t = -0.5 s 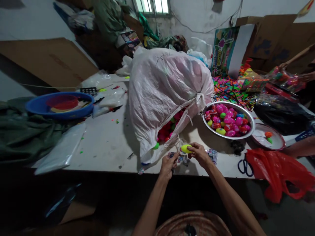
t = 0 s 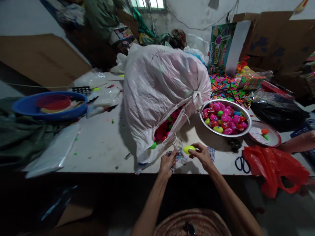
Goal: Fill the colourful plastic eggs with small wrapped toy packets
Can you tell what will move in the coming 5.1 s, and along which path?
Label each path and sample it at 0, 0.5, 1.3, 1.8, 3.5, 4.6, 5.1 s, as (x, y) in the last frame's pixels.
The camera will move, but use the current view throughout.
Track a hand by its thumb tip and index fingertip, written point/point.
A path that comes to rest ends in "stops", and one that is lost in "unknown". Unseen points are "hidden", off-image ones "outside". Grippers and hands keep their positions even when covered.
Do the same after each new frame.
yellow plastic egg: (189, 149) (189, 151) (189, 151) (188, 148) (227, 107) stops
red plastic egg: hidden hidden hidden hidden hidden (179, 151) (187, 149)
bunch of printed plastic wrappers: (173, 157) (176, 157) (182, 160) (183, 159) hidden (167, 157) (172, 156)
left hand: (178, 149)/(177, 155) (181, 150)/(180, 156) (187, 149)/(185, 150) (187, 148)/(185, 150) unknown
right hand: (190, 150)/(191, 147) (190, 154)/(189, 147) (191, 156)/(192, 151) (192, 152)/(193, 150) (165, 137)/(164, 136) (184, 147)/(184, 145) (192, 148)/(192, 146)

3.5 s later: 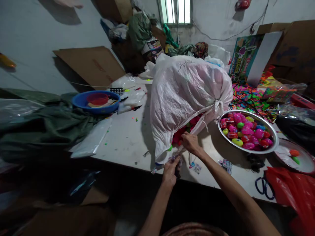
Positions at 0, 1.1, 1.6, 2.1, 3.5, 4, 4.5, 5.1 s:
red plastic egg: hidden (197, 157) (205, 157) (205, 159) (256, 123) hidden hidden hidden
red plastic egg: hidden hidden hidden hidden hidden (177, 137) (194, 157) (207, 158)
bunch of printed plastic wrappers: hidden (185, 162) (189, 161) (194, 163) (183, 164) (173, 161) (177, 162) (189, 161)
right hand: (184, 141)/(183, 140) (203, 154)/(202, 153) (211, 157)/(210, 155) (208, 162)/(208, 157) (256, 121)/(260, 117) (179, 138)/(179, 135) (193, 161)/(192, 156) (204, 161)/(205, 156)

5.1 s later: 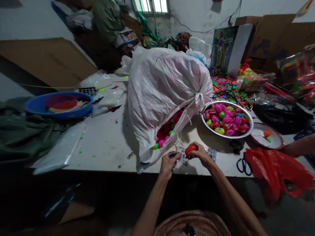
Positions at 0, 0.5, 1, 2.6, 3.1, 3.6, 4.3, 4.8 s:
red plastic egg: (190, 150) (188, 153) (186, 155) hidden hidden hidden hidden hidden
bunch of printed plastic wrappers: (174, 156) (175, 158) (177, 157) (163, 187) (127, 221) outside (152, 213) (149, 189)
left hand: (182, 153)/(180, 155) (178, 149)/(178, 156) (182, 150)/(182, 158) (164, 178)/(165, 175) (135, 217)/(134, 214) (115, 231)/(116, 230) (158, 206)/(158, 205) (152, 181)/(152, 190)

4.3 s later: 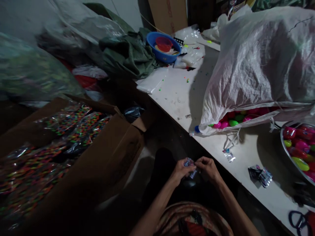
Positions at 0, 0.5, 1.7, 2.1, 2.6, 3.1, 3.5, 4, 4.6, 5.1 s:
pink plastic egg: (217, 125) (217, 125) (221, 151) (223, 150) (228, 150) outside hidden hidden hidden hidden
pink plastic egg: (224, 125) (224, 125) (224, 125) (224, 125) (224, 125) (224, 125) (222, 118) (225, 148) (238, 151) (231, 153)
bunch of printed plastic wrappers: (190, 167) (197, 149) (212, 147) (219, 156) (226, 158) (219, 151) (211, 144) (210, 145) (213, 148) (215, 150)
left hand: (196, 166)/(193, 164) (203, 146)/(198, 152) (222, 145)/(218, 149) (229, 151)/(224, 149) (239, 156)/(231, 155) (224, 152)/(223, 147) (219, 146)/(213, 142) (221, 150)/(214, 148) (223, 147)/(215, 151) (225, 149)/(218, 153)
right hand: (196, 162)/(197, 165) (216, 134)/(215, 135) (232, 158)/(230, 152) (234, 159)/(232, 155) (233, 159)/(237, 152) outside (225, 121)/(224, 118) (231, 147)/(230, 144) (244, 153)/(242, 151) (236, 158)/(238, 153)

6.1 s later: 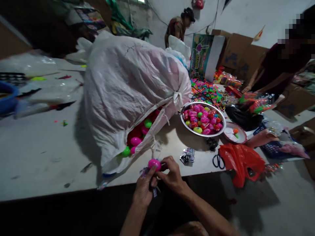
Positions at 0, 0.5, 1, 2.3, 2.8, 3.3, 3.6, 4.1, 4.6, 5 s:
pink plastic egg: (155, 165) (169, 156) (199, 116) hidden hidden hidden hidden hidden hidden hidden
pink plastic egg: (136, 141) (136, 141) (136, 141) (150, 170) (152, 169) (152, 171) (154, 168) (197, 124) hidden hidden
pink plastic egg: (133, 150) (133, 150) (133, 150) (133, 150) (133, 150) (133, 150) (133, 150) (133, 150) (133, 150) (144, 155)
bunch of printed plastic wrappers: (150, 180) (162, 169) (159, 172) (135, 182) (134, 185) (145, 187) (150, 184) (148, 180) (131, 181) (129, 179)
left hand: (158, 169)/(153, 174) (170, 158)/(168, 162) (164, 166)/(163, 161) (146, 177)/(143, 178) (141, 173)/(141, 182) (150, 171)/(149, 174) (156, 170)/(154, 175) (153, 170)/(154, 166) (139, 176)/(138, 177) (137, 179)/(133, 181)
right hand: (156, 173)/(159, 166) (169, 166)/(166, 154) (196, 121)/(200, 111) (149, 171)/(152, 164) (153, 173)/(157, 163) (155, 176)/(159, 169) (156, 175)/(160, 164) (192, 126)/(193, 122) (143, 146)/(141, 144) (134, 156)/(134, 150)

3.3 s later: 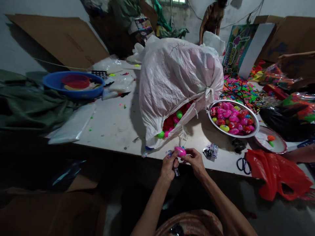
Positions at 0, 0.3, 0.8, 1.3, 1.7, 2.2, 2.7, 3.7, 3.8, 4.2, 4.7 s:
pink plastic egg: (180, 151) (182, 150) (225, 120) hidden hidden hidden hidden hidden hidden hidden hidden
pink plastic egg: (166, 134) (166, 134) (166, 134) (166, 134) (174, 139) (187, 147) (187, 154) (185, 150) (185, 150) (190, 151) (235, 114)
bunch of printed plastic wrappers: (173, 163) (177, 162) (175, 159) (163, 156) (162, 153) (168, 154) (168, 158) (180, 161) (181, 160) (183, 158) (184, 159)
left hand: (179, 151)/(177, 154) (183, 152)/(180, 156) (180, 152)/(180, 149) (170, 153)/(168, 154) (168, 155)/(164, 156) (176, 154)/(172, 154) (174, 154)/(172, 159) (185, 152)/(181, 153) (186, 153)/(182, 153) (190, 154)/(186, 156) (186, 153)/(186, 148)
right hand: (182, 157)/(185, 152) (182, 156)/(186, 149) (219, 120)/(221, 117) (173, 131)/(172, 129) (166, 137)/(166, 133) (189, 150)/(186, 146) (188, 156)/(187, 151) (186, 156)/(188, 153) (186, 156)/(189, 153) (189, 158)/(192, 146) (234, 116)/(236, 111)

